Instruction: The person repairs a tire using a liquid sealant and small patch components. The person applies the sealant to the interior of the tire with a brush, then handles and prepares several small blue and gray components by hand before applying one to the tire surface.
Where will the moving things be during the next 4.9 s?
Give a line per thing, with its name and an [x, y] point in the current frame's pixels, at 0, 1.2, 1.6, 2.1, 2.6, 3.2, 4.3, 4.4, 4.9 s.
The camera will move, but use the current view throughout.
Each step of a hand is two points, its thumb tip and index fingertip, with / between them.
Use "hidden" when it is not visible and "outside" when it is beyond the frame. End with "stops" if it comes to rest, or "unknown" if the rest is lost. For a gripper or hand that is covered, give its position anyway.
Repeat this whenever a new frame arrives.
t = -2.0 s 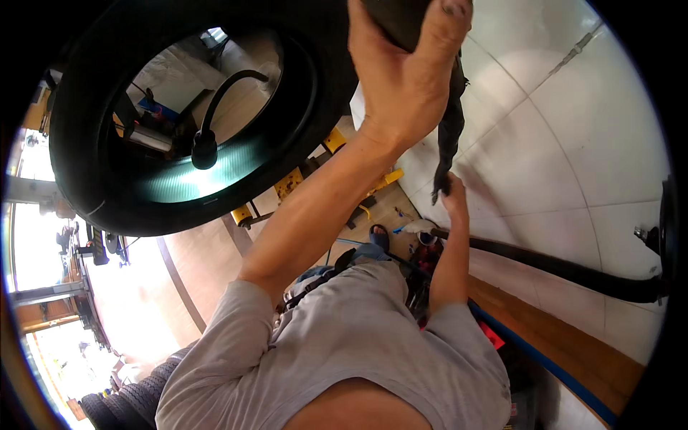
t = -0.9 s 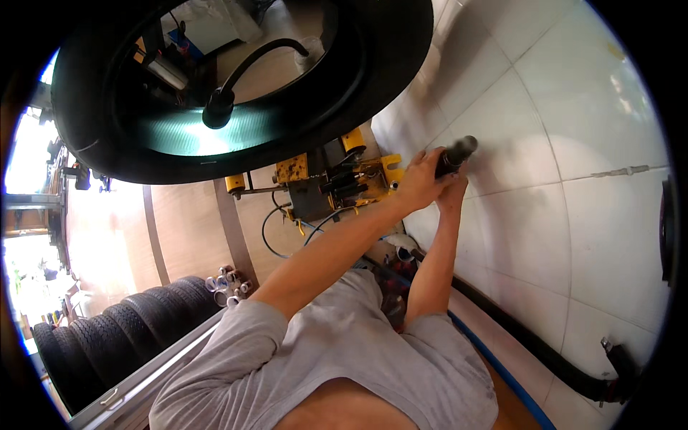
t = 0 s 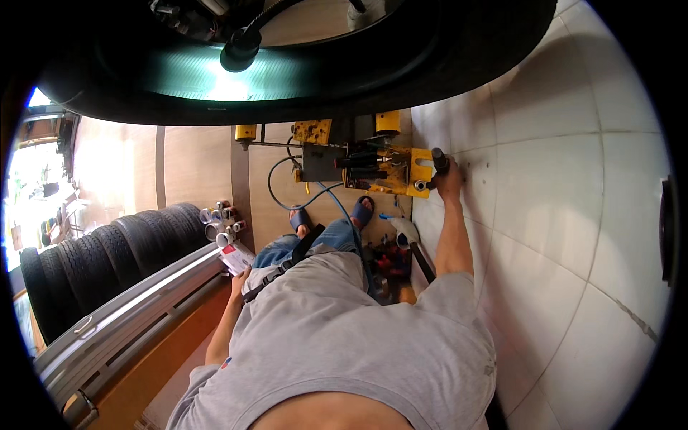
black pneumatic buffing tool: [440, 166] [419, 184] stops
small metal can with cap: hidden [219, 206] [219, 206] [219, 206] [221, 205] [229, 198] stops
metal sealant can: hidden [238, 226] [238, 226] [238, 226] [238, 226] [238, 226] [268, 219] [269, 231] [284, 219]
metal cap with applicator brush: hidden hidden hidden [239, 227] [239, 227] [239, 227] [274, 214] [276, 223] hidden
left hand: [250, 263]/[250, 268] [263, 293]/[266, 297] [238, 254]/[242, 255] [293, 225]/[297, 225] [272, 211]/[277, 208] [276, 211]/[281, 210] [284, 232]/[282, 223] [277, 240]/[270, 215] [290, 224]/[280, 196]
right hand: [440, 171]/[443, 152] [425, 200]/[430, 195] [416, 252]/[423, 251] [240, 207]/[244, 203] [221, 207]/[221, 200] [228, 197]/[227, 188] [276, 219]/[275, 208] [277, 230]/[277, 217] [287, 200]/[299, 203]

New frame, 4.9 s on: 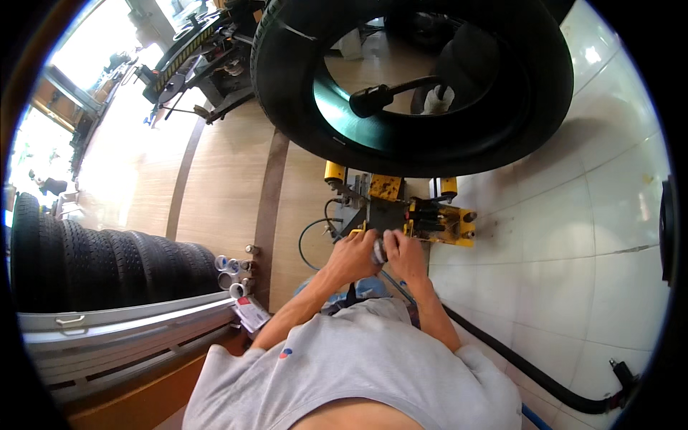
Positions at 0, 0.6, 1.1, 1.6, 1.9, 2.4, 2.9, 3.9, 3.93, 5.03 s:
metal sealant can: [378, 250] [354, 265] [367, 216] [362, 200] [360, 180] [349, 183] [354, 184] [348, 170] [349, 170] [357, 164]
metal cap with applicator brush: hidden hidden hidden hidden hidden [360, 172] [372, 173] [387, 157] [387, 157] [415, 162]
left hand: [379, 257]/[376, 231] [350, 285]/[365, 257] [364, 230]/[366, 198] [357, 226]/[365, 207] [358, 190]/[366, 160] [350, 202]/[354, 172] [361, 200]/[360, 171] [361, 185]/[348, 154] [361, 184]/[348, 154] [370, 180]/[355, 147]
right hand: [382, 235]/[386, 241] [368, 247]/[366, 231] [375, 195]/[374, 197] [371, 198]/[367, 179] [372, 167]/[377, 167] [361, 195]/[362, 168] [363, 183]/[367, 166] [382, 166]/[388, 153] [383, 166]/[389, 152] [411, 175]/[417, 154]

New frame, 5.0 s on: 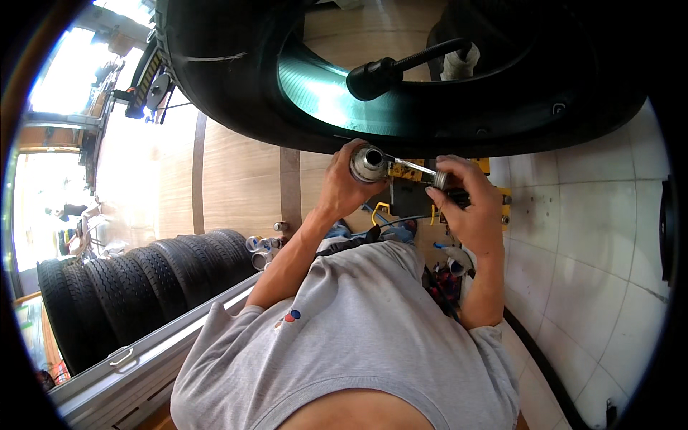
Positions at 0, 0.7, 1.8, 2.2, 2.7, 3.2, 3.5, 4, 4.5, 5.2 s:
metal sealant can: [368, 163] [374, 162] [338, 196] [334, 201] [336, 204] [335, 205] [335, 203] [338, 202] [340, 202] [346, 201]
metal cap with applicator brush: [436, 177] [441, 163] [371, 113] [367, 112] [366, 112] [364, 115] [370, 115] [366, 112] [370, 111] [374, 111]
left hand: [386, 179]/[364, 140] [392, 176]/[371, 138] [361, 203]/[334, 175] [355, 210]/[328, 182] [354, 214]/[329, 184] [355, 214]/[329, 183] [355, 214]/[329, 183] [357, 212]/[332, 182] [358, 212]/[332, 181] [363, 212]/[339, 181]
right hand: [433, 188]/[440, 162] [442, 169]/[447, 154] [371, 99]/[367, 102] [359, 95]/[359, 90] [360, 96]/[360, 95] [361, 108]/[360, 95] [366, 108]/[368, 110] [359, 96]/[360, 93] [364, 96]/[366, 94] [371, 111]/[377, 108]

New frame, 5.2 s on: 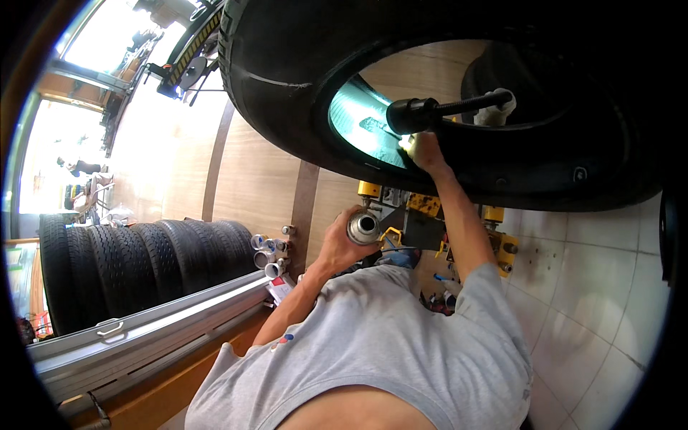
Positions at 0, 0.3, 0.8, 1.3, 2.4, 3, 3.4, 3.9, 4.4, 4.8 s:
right hand: [402, 142]/[407, 140] [402, 141]/[408, 136] [400, 141]/[404, 134] [398, 141]/[399, 125] [391, 138]/[395, 125] [389, 139]/[395, 127] [389, 141]/[394, 130] [397, 145]/[401, 132] [392, 134]/[396, 124] [396, 143]/[401, 137]

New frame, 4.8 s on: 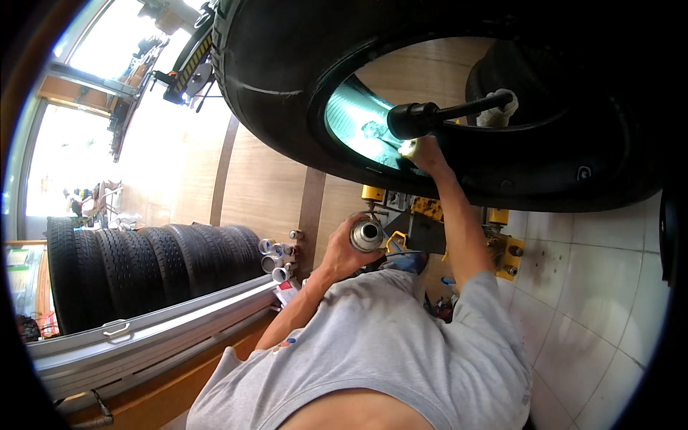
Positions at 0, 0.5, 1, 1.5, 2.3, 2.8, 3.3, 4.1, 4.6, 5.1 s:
right hand: [399, 145]/[404, 140] [401, 148]/[407, 141] [399, 147]/[405, 140] [406, 142]/[410, 141] [402, 146]/[405, 140] [399, 143]/[399, 126] [392, 145]/[396, 133] [401, 148]/[406, 142] [397, 142]/[398, 137] [399, 143]/[400, 136]

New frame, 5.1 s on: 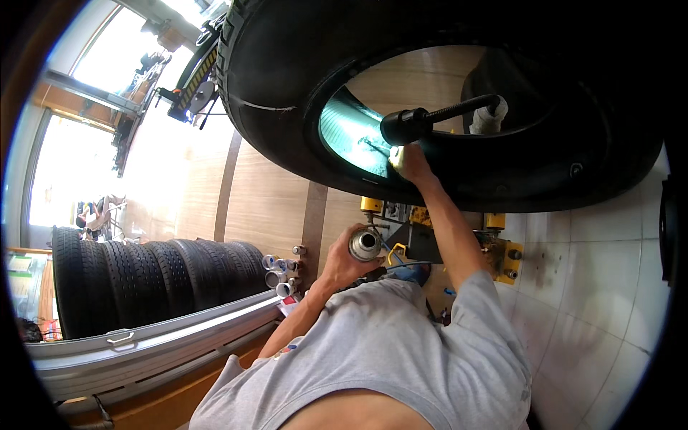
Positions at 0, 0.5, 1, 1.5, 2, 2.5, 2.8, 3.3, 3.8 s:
metal sealant can: [364, 245] [360, 247] [358, 249] [359, 249] [360, 247] [362, 247] [361, 248] [352, 244] [331, 243]
metal cap with applicator brush: [394, 157] [392, 159] [394, 159] [400, 158] [395, 156] [397, 157] [400, 162] [433, 169] [397, 251]
left hand: [378, 256]/[364, 224] [376, 258]/[360, 226] [374, 261]/[356, 227] [374, 260]/[357, 228] [374, 259]/[358, 226] [376, 259]/[361, 226] [376, 260]/[360, 228] [370, 254]/[350, 226] [342, 250]/[325, 222]
right hand: [395, 155]/[396, 148] [392, 160]/[394, 149] [392, 160]/[394, 152] [397, 159]/[401, 152] [390, 151]/[393, 146] [394, 152]/[397, 147] [399, 160]/[402, 155] [428, 172]/[435, 161] [389, 261]/[401, 239]

